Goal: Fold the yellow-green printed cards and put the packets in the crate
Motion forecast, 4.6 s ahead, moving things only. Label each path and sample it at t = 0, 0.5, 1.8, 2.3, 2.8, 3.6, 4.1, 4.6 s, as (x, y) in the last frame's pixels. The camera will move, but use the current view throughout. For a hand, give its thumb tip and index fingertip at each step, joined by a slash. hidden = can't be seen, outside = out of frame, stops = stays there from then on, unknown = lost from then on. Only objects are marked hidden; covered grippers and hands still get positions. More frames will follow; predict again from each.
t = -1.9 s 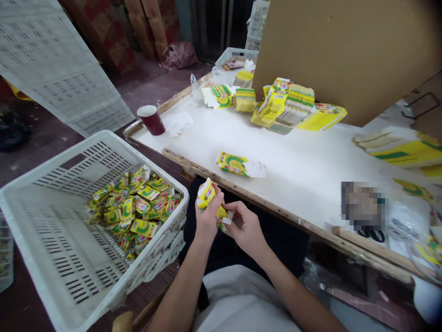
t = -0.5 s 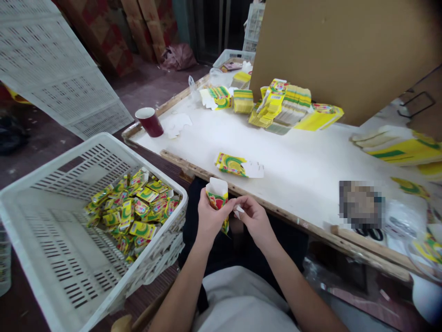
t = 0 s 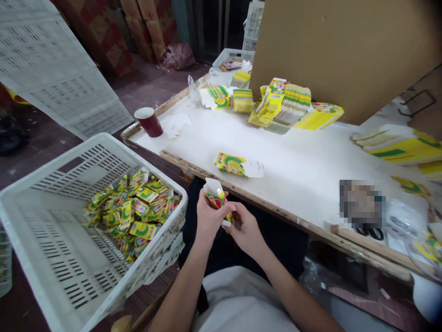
yellow-green printed card: (218, 201) (224, 202) (220, 205) (219, 205) (229, 209) (232, 213) (234, 215) (232, 223)
left hand: (233, 203)/(219, 192) (239, 205)/(223, 194) (233, 198)/(219, 192) (232, 198)/(218, 193) (243, 210)/(221, 181) (242, 216)/(225, 197) (245, 215)/(233, 197) (245, 214)/(228, 197)
right hand: (224, 224)/(222, 208) (225, 222)/(220, 213) (230, 219)/(229, 217) (230, 219)/(230, 218) (241, 215)/(238, 192) (245, 210)/(234, 198) (245, 206)/(238, 195) (242, 207)/(247, 201)

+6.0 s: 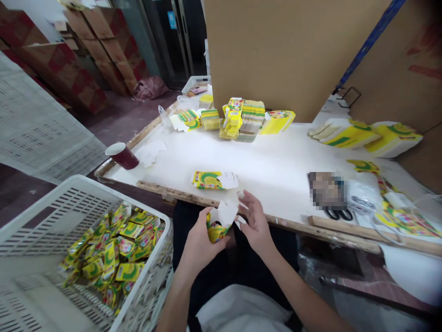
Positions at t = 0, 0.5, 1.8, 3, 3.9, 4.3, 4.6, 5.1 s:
yellow-green printed card: (213, 180) (213, 180) (213, 180) (211, 179) (179, 215) (198, 209) (207, 217) (218, 222)
left hand: (226, 236)/(216, 210) (226, 235)/(220, 218) (220, 234)/(222, 212) (199, 221)/(194, 210) (164, 210)/(188, 202) (190, 208)/(188, 205) (213, 231)/(204, 200) (224, 228)/(218, 206)
right hand: (238, 218)/(244, 194) (227, 215)/(217, 206) (229, 239)/(218, 226) (224, 184)/(217, 178) (197, 235)/(196, 216) (223, 209)/(217, 211) (218, 220)/(212, 223) (218, 212)/(210, 198)

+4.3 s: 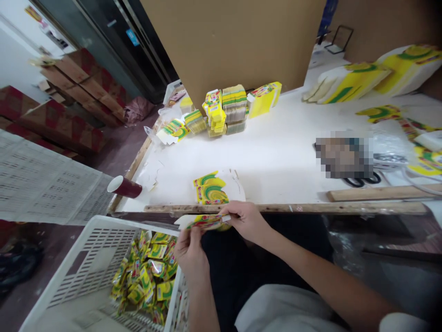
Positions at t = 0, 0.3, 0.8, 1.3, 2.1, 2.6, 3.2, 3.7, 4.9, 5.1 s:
yellow-green printed card: (204, 222) (214, 228) (227, 229) (222, 229) (218, 231) (125, 262) hidden hidden hidden hidden
left hand: (191, 226)/(191, 222) (222, 243)/(205, 213) (235, 235)/(221, 214) (225, 237)/(214, 219) (222, 237)/(213, 218) (159, 243)/(124, 244) (196, 215)/(186, 205) (217, 191)/(211, 175) (223, 200)/(216, 175) (221, 198)/(217, 179)
right hand: (227, 216)/(221, 220) (222, 231)/(218, 235) (221, 222)/(211, 208) (232, 226)/(216, 218) (223, 234)/(210, 226) (231, 196)/(224, 194) (229, 192)/(224, 192) (228, 195)/(224, 192) (227, 187)/(224, 184) (229, 186)/(222, 181)

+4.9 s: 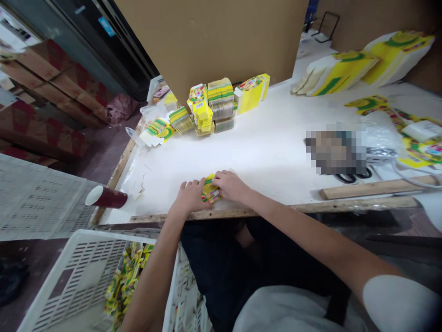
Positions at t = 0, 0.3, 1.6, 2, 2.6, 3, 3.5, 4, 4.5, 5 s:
yellow-green printed card: hidden (211, 187) (189, 228) (198, 228) (201, 232) (212, 239) (230, 247) (220, 234) (217, 234) (130, 265)
left hand: (214, 205)/(207, 178) (213, 202)/(207, 183) (177, 222)/(188, 215) (178, 244)/(198, 217) (190, 236)/(187, 229) (226, 262)/(190, 221) (237, 251)/(223, 231) (223, 242)/(208, 223) (225, 246)/(209, 225) (158, 256)/(128, 250)
right hand: (218, 190)/(215, 188) (220, 189)/(212, 184) (214, 242)/(210, 230) (218, 236)/(211, 223) (227, 232)/(220, 234) (224, 250)/(214, 253) (225, 245)/(213, 218) (230, 234)/(215, 216) (229, 240)/(213, 232) (227, 191)/(216, 182)

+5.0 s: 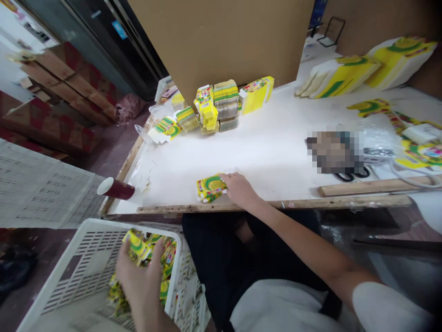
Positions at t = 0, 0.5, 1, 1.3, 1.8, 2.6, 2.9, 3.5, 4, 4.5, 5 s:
yellow-green printed card: (215, 184) (209, 183) (186, 238) (199, 220) (212, 223) (215, 224) (211, 225) (148, 241) hidden hidden hidden
yellow-green printed card: hidden hidden (218, 184) (218, 184) (218, 184) (218, 184) (218, 184) (216, 185) (213, 183) (185, 227) (188, 239)
left hand: (164, 241)/(136, 235) (202, 226)/(191, 212) (159, 251)/(184, 225) (182, 229)/(175, 220) (222, 231)/(206, 214) (219, 232)/(203, 214) (218, 233)/(204, 214) (168, 241)/(133, 240) (200, 232)/(192, 220) (177, 226)/(184, 204) (173, 246)/(180, 217)
right hand: (229, 186)/(219, 178) (224, 194)/(218, 179) (206, 256)/(199, 236) (226, 212)/(215, 213) (225, 216)/(223, 186) (226, 226)/(209, 218) (224, 224)/(211, 224) (219, 201)/(210, 184) (227, 187)/(220, 179) (213, 235)/(208, 220) (212, 248)/(210, 228)

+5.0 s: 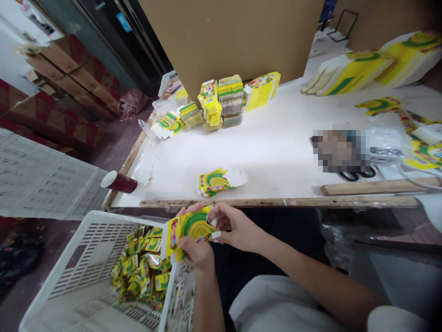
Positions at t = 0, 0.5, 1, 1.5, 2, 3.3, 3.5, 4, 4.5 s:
yellow-green printed card: (189, 231) (187, 223) (197, 218) (214, 216) (217, 220) (127, 232) hidden hidden hidden
yellow-green printed card: (220, 180) (220, 180) (220, 180) (220, 180) (220, 180) (215, 181) (215, 179) (170, 245) (194, 226)
left hand: (174, 237)/(182, 210) (171, 225)/(190, 203) (184, 222)/(186, 214) (229, 226)/(208, 205) (227, 228)/(215, 209) (159, 232)/(115, 237) (179, 227)/(161, 220) (167, 239)/(178, 221) (187, 225)/(189, 225)
right hand: (212, 241)/(212, 222) (212, 249)/(206, 223) (226, 211)/(217, 210) (225, 214)/(228, 177) (219, 231)/(207, 200) (229, 185)/(220, 177) (229, 184)/(221, 178) (202, 261)/(189, 232) (218, 218)/(210, 220)

